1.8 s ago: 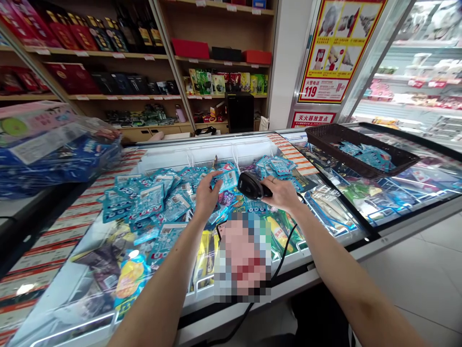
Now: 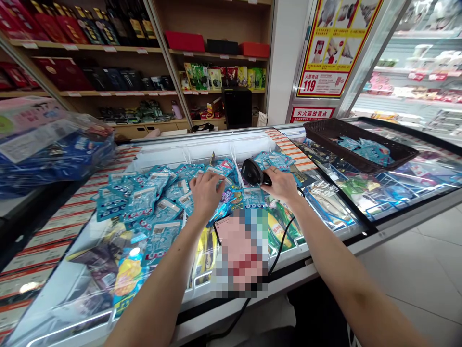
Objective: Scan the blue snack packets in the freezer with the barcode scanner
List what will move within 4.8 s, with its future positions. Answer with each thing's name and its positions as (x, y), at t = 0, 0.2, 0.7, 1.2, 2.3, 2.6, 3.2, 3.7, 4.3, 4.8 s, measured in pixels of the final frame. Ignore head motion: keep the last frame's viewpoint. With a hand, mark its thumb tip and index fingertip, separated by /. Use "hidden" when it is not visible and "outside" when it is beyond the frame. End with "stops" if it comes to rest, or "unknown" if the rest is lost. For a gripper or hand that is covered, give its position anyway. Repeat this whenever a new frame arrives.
black barcode scanner: (254, 173) (256, 171) (255, 171) (255, 171) (249, 180) (249, 181) (257, 171) (264, 169) (272, 163) (271, 163)
blue snack packet: hidden hidden (244, 192) (237, 186) (223, 176) (223, 176) (201, 177) hidden hidden hidden
left hand: (225, 182)/(226, 180) (241, 187)/(234, 187) (246, 192)/(238, 185) (239, 191)/(231, 182) (220, 179)/(217, 170) (221, 180)/(217, 170) (200, 179)/(194, 171) (229, 192)/(231, 185) (241, 192)/(246, 185) (259, 196)/(264, 193)
right hand: (263, 184)/(264, 174) (263, 183)/(266, 174) (263, 182)/(266, 173) (262, 183)/(265, 173) (258, 190)/(258, 179) (258, 191)/(258, 180) (265, 182)/(267, 173) (271, 180)/(274, 172) (277, 174)/(282, 167) (277, 174)/(280, 167)

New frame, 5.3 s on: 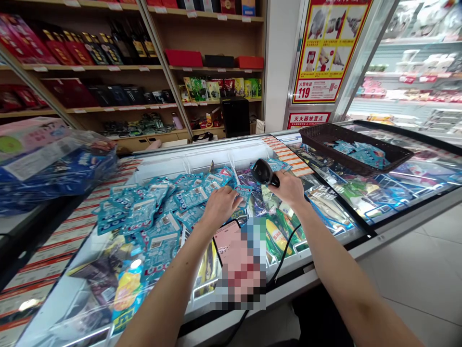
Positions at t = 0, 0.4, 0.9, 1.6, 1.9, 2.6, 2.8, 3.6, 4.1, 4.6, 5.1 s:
black barcode scanner: (264, 173) (263, 174) (261, 175) (252, 188) (251, 188) (253, 186) (255, 183) (259, 178) (265, 174) (282, 170) (294, 164)
blue snack packet: (243, 195) (242, 196) (228, 189) (225, 184) (225, 184) (216, 181) (214, 180) hidden hidden hidden hidden
left hand: (241, 200)/(240, 196) (245, 203)/(241, 189) (231, 190)/(221, 181) (223, 187)/(220, 184) (223, 187)/(220, 185) unknown
right hand: (270, 184)/(274, 178) (270, 185)/(273, 178) (269, 186)/(272, 179) (262, 196)/(261, 186) (262, 198)/(261, 187) (263, 195)/(262, 184) (264, 193)/(264, 183) (268, 189)/(269, 179) (272, 184)/(275, 176) (289, 180)/(293, 175) (297, 174)/(301, 172)

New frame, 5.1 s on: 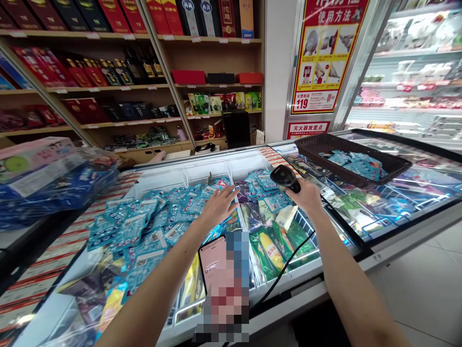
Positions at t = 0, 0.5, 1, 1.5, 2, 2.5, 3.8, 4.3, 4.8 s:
black barcode scanner: (284, 178) (290, 174) (287, 172) (282, 174) (274, 180) (275, 180) (252, 184) (237, 205) (235, 208)
blue snack packet: hidden hidden hidden hidden hidden hidden (219, 195) (212, 198) (206, 202)
left hand: (237, 204)/(239, 191) (246, 195)/(245, 183) (274, 177)/(273, 167) (274, 191)/(270, 182) (264, 201)/(260, 188) (277, 205)/(270, 191) (212, 195)/(209, 200) unknown
right hand: (288, 189)/(293, 186) (291, 185)/(296, 182) (288, 181)/(293, 180) (283, 184)/(288, 184) (277, 191)/(282, 188) (277, 191)/(283, 188) (257, 197)/(261, 190) (248, 213)/(246, 202) (245, 217)/(244, 207)

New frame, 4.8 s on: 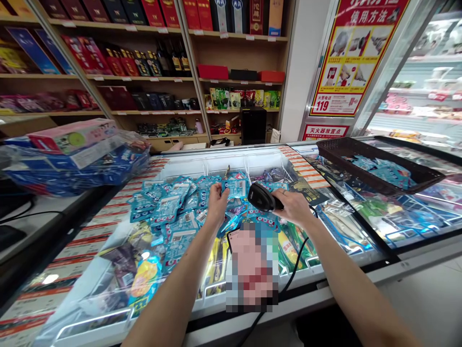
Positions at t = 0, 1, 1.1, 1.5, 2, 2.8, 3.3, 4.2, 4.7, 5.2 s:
black barcode scanner: (263, 198) (267, 193) (268, 192) (270, 190) (270, 188) (264, 198) (264, 200) (267, 198) (270, 194) (271, 193)
blue snack packet: (236, 189) (218, 186) hidden hidden hidden hidden hidden hidden hidden hidden
blue snack packet: hidden hidden hidden (254, 202) (244, 189) (236, 190) (236, 190) (218, 187) hidden hidden
left hand: (229, 190)/(225, 186) (234, 201)/(236, 189) (234, 202)/(237, 195) (248, 202)/(243, 201) (245, 194)/(238, 185) (233, 193)/(231, 186) (233, 194)/(230, 187) (218, 189)/(213, 179) (235, 194)/(232, 192) (265, 221)/(253, 216)
right hand: (272, 207)/(272, 198) (276, 203)/(275, 192) (276, 203)/(276, 192) (276, 201)/(278, 190) (279, 199)/(279, 189) (274, 207)/(273, 197) (272, 209)/(272, 199) (276, 206)/(275, 196) (278, 203)/(278, 193) (278, 203)/(279, 192)

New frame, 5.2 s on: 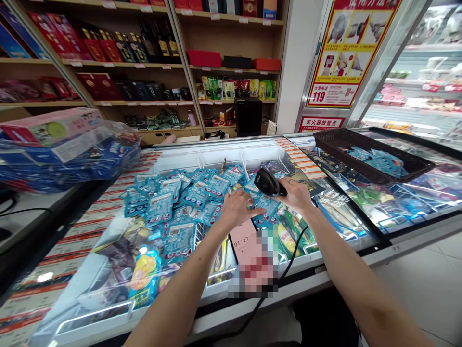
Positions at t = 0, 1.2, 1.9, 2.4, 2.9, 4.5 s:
blue snack packet: (254, 201) (232, 183) (228, 183) hidden hidden hidden
left hand: (263, 212)/(251, 207) (227, 181)/(222, 179) (224, 181)/(218, 176) (239, 198)/(239, 186) (228, 195)/(227, 183) unknown

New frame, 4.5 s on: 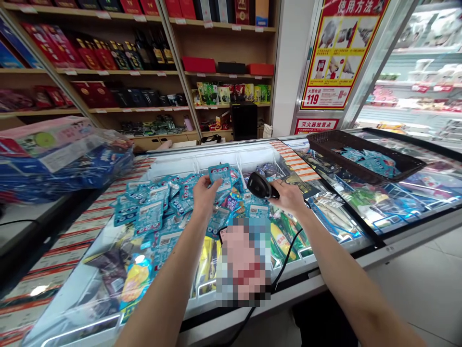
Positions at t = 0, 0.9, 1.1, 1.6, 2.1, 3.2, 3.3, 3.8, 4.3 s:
black barcode scanner: (261, 187) (253, 191) (254, 189) (250, 193) (250, 193) (257, 182) (258, 180) (260, 179) (255, 185)
blue snack packet: (258, 214) (258, 214) (258, 214) (258, 214) (258, 214) (258, 214) (258, 214) (260, 210) (229, 187)
right hand: (270, 196)/(269, 186) (262, 198)/(261, 188) (263, 199)/(262, 188) (259, 203)/(259, 191) (259, 203)/(259, 191) (265, 193)/(265, 183) (266, 192)/(267, 182) (267, 190)/(268, 180) (264, 195)/(264, 185)

